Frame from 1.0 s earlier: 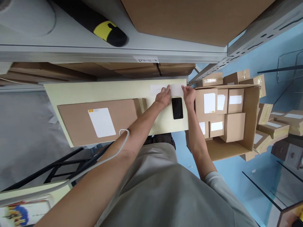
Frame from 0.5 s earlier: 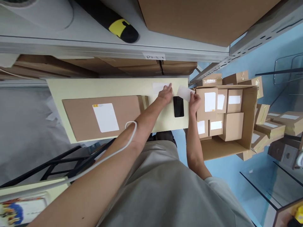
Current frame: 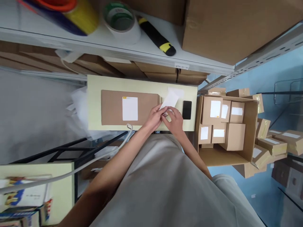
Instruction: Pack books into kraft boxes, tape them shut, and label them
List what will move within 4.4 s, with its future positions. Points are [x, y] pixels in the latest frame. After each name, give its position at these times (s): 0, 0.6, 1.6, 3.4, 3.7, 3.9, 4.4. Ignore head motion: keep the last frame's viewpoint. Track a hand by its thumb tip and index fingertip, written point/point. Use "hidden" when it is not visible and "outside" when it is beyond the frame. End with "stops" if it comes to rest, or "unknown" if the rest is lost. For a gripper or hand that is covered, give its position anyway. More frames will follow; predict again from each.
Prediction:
white shipping label: [170, 100] [128, 118] [64, 110] [60, 127] [65, 125] [74, 125] [104, 118]
left hand: [168, 105]/[168, 106] [114, 109]/[121, 110] [56, 138]/[76, 131] [56, 98]/[47, 89] unknown
right hand: [162, 114]/[163, 111] [130, 130]/[133, 121] [60, 138]/[85, 112] [56, 130]/[76, 132] [62, 131]/[85, 133] [72, 130]/[92, 131] [103, 136]/[108, 134]

